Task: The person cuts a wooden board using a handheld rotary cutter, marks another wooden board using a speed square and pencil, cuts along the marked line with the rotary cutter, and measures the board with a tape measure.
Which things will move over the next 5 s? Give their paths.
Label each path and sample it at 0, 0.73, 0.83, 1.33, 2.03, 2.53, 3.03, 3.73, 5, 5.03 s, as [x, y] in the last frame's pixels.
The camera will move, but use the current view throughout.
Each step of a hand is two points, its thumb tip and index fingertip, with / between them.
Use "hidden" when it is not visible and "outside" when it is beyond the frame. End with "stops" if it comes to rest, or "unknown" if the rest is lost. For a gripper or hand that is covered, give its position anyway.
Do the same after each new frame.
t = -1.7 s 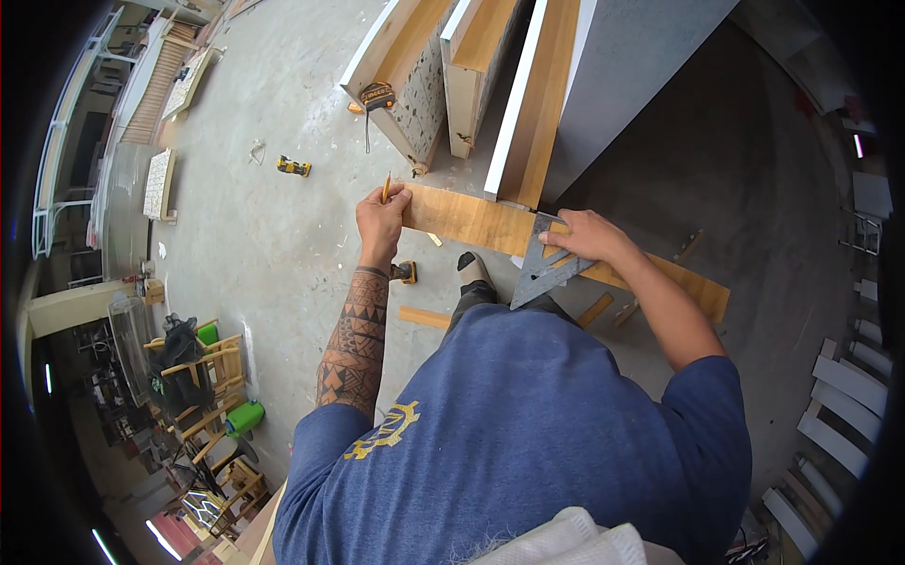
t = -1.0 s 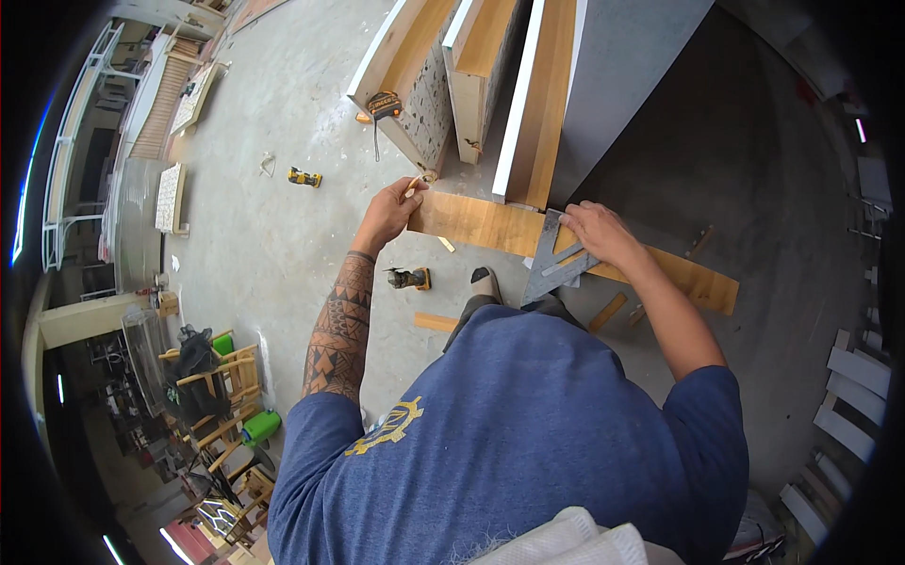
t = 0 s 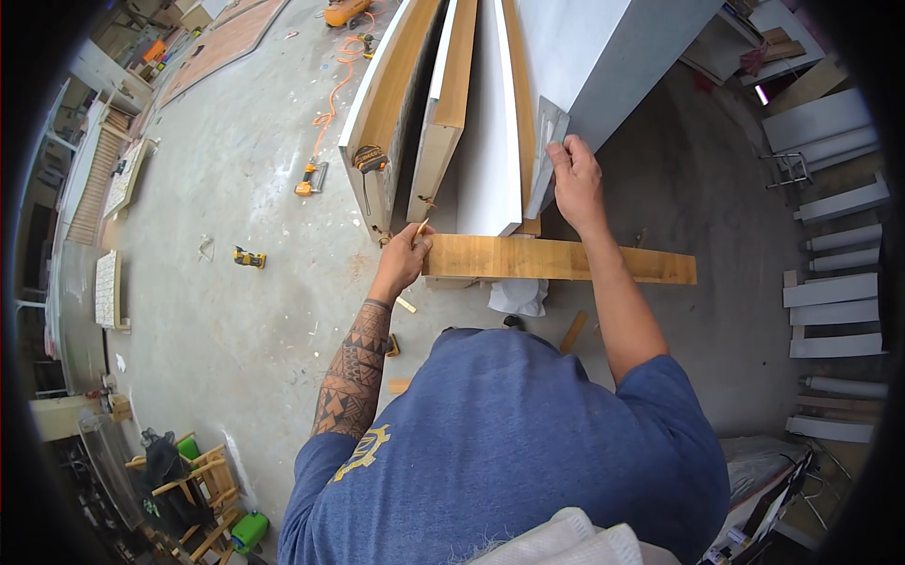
yellow pencil: [421, 229] [414, 229] [414, 227] [406, 232] [459, 239] [474, 243] stops
left hand: [428, 241]/[429, 236] [426, 238]/[427, 235] [425, 237]/[427, 235] [420, 243]/[421, 238] [466, 241]/[465, 228] [482, 243]/[480, 239] [489, 249]/[488, 242] stops
right hand: [551, 142]/[559, 157] [549, 170]/[553, 168] [545, 188]/[555, 184] [519, 250]/[534, 245] stops

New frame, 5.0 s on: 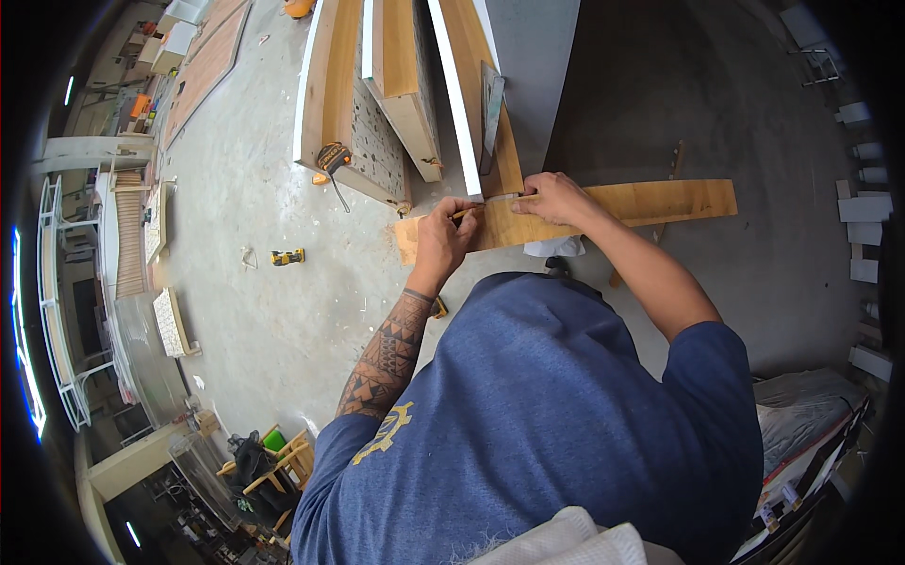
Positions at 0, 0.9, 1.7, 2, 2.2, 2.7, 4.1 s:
long thin wooden board: [557, 216] [563, 221] [576, 235] [582, 264] [581, 278] [572, 295] [559, 310]
yellow pencil: [461, 213] [391, 239] [432, 253] [468, 255] [468, 265] [462, 275] [420, 303]
left hand: [473, 214]/[468, 207] [403, 237]/[398, 223] [443, 254]/[447, 246] [478, 266]/[488, 263] [478, 277]/[490, 274] [470, 291]/[481, 288] [432, 320]/[441, 318]
right hand: [512, 212]/[530, 198] [514, 213]/[532, 202] [531, 237]/[548, 224] [541, 265]/[559, 246] [539, 277]/[561, 258] [529, 292]/[553, 272] [518, 310]/[543, 290]

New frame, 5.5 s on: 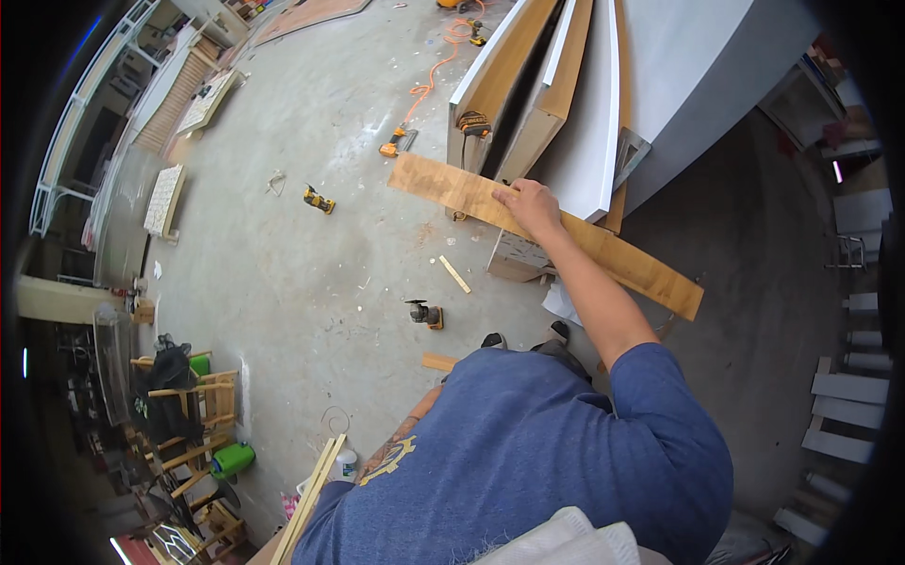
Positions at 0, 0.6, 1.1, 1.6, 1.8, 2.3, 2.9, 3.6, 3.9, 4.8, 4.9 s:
long thin wooden board: [549, 226] [537, 225] [529, 206] [572, 176] [558, 167] [544, 203] [546, 219] [540, 235] stops
yellow and black cordless rotary cutter (angle grinder): [426, 315] [426, 315] [426, 315] [426, 315] [416, 312] [412, 317] [350, 288] [466, 147] stops
left hand: [442, 402]/[437, 399] [466, 425]/[460, 425] [442, 396]/[438, 393] [455, 327]/[430, 336] [442, 319]/[420, 322] [422, 336]/[417, 333] [351, 296]/[367, 293] [439, 224]/[426, 194] [430, 218]/[422, 193] stops
right hand: [493, 194]/[511, 198] [495, 233]/[515, 184] [529, 232]/[540, 195] [557, 229]/[592, 183] [544, 226]/[587, 183] [536, 238]/[556, 192] [517, 234]/[536, 196] [503, 244]/[523, 204] [503, 247]/[521, 208] stops

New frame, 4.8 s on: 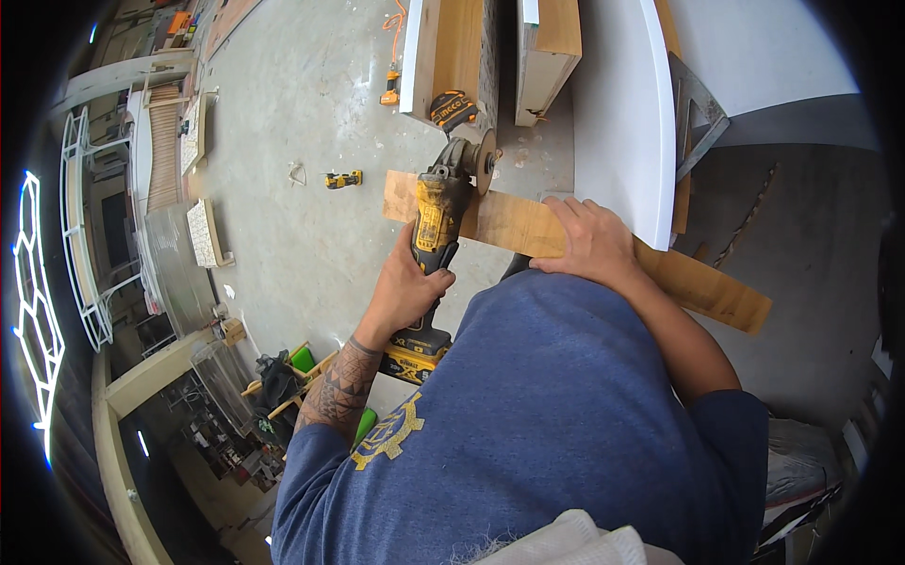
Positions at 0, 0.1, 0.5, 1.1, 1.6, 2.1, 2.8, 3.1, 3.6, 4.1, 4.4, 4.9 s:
long thin wooden board: [580, 240] [580, 240] [578, 239] [578, 240] [577, 239] [581, 244] [582, 245] [581, 245] [582, 244] [581, 242] [577, 240] [610, 265]
yellow and black cordless rotary cutter (angle grinder): [434, 251] [434, 252] [436, 251] [435, 251] [435, 247] [439, 245] [444, 242] [444, 243] [445, 244] [431, 259] [394, 316] [406, 337]
left hand: [447, 274]/[426, 233] [447, 275]/[425, 232] [447, 275]/[424, 227] [446, 275]/[425, 231] [446, 276]/[425, 230] [443, 276]/[425, 232] [441, 275]/[423, 237] [441, 276]/[423, 236] [441, 277]/[423, 241] [445, 280]/[416, 249] [427, 310]/[395, 290] [426, 278]/[420, 270]
right hand: [541, 265]/[551, 200] [541, 264]/[550, 201] [540, 264]/[549, 200] [539, 266]/[549, 201] [540, 266]/[550, 203] [537, 265]/[548, 205] [536, 266]/[545, 206] [535, 266]/[545, 208] [535, 265]/[544, 206] [537, 264]/[545, 205] [535, 263]/[543, 201] [563, 266]/[590, 205]

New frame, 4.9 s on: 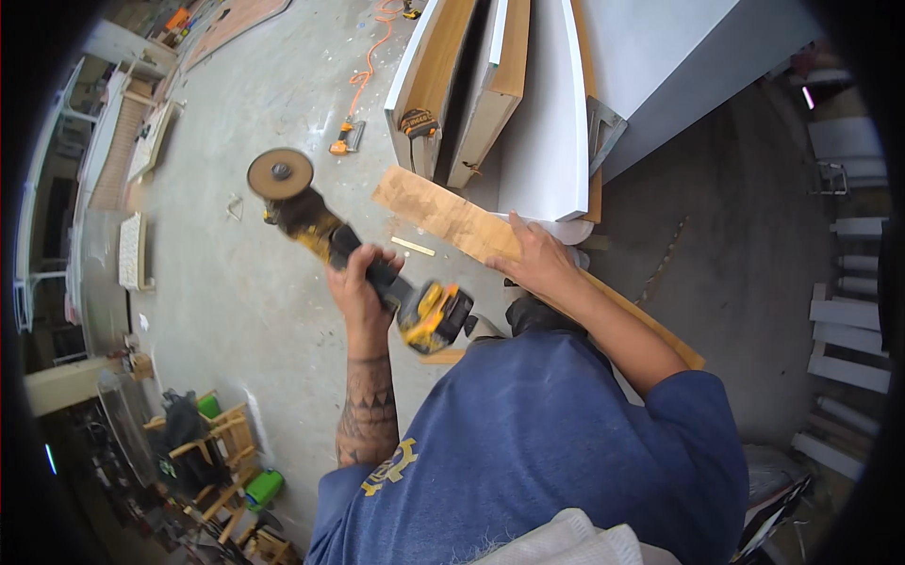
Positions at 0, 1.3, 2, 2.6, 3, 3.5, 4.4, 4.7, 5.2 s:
long thin wooden board: [534, 263] [565, 273] [557, 275] stops
yellow and black cordless rotary cutter (angle grinder): [353, 257] [435, 241] [429, 240] [430, 241] [433, 241] [431, 243] [435, 245] stops
left hand: [368, 246]/[362, 245] [440, 218]/[415, 231] [433, 219]/[425, 228] [438, 220]/[417, 233] [439, 220]/[423, 231] [440, 222]/[430, 233] [446, 225]/[439, 233] stops
right hand: [492, 262]/[516, 212] [555, 258]/[560, 257] [551, 263]/[558, 260] stops

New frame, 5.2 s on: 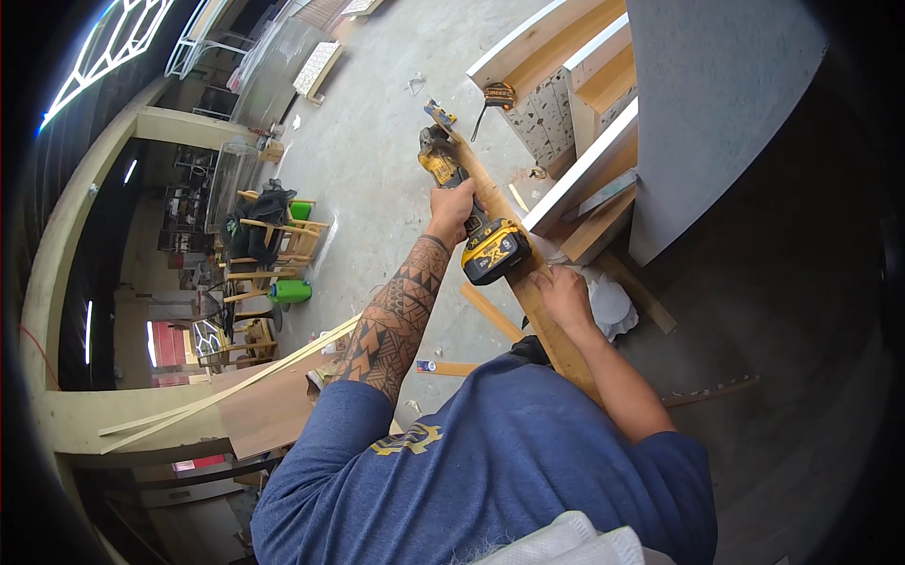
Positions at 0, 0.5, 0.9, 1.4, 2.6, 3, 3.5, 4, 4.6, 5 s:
right hand: [533, 275]/[549, 280] [533, 275]/[549, 279] [534, 272]/[549, 277] [534, 272]/[549, 277] [537, 293]/[554, 292] [536, 291]/[548, 287] [533, 288]/[548, 285] stops

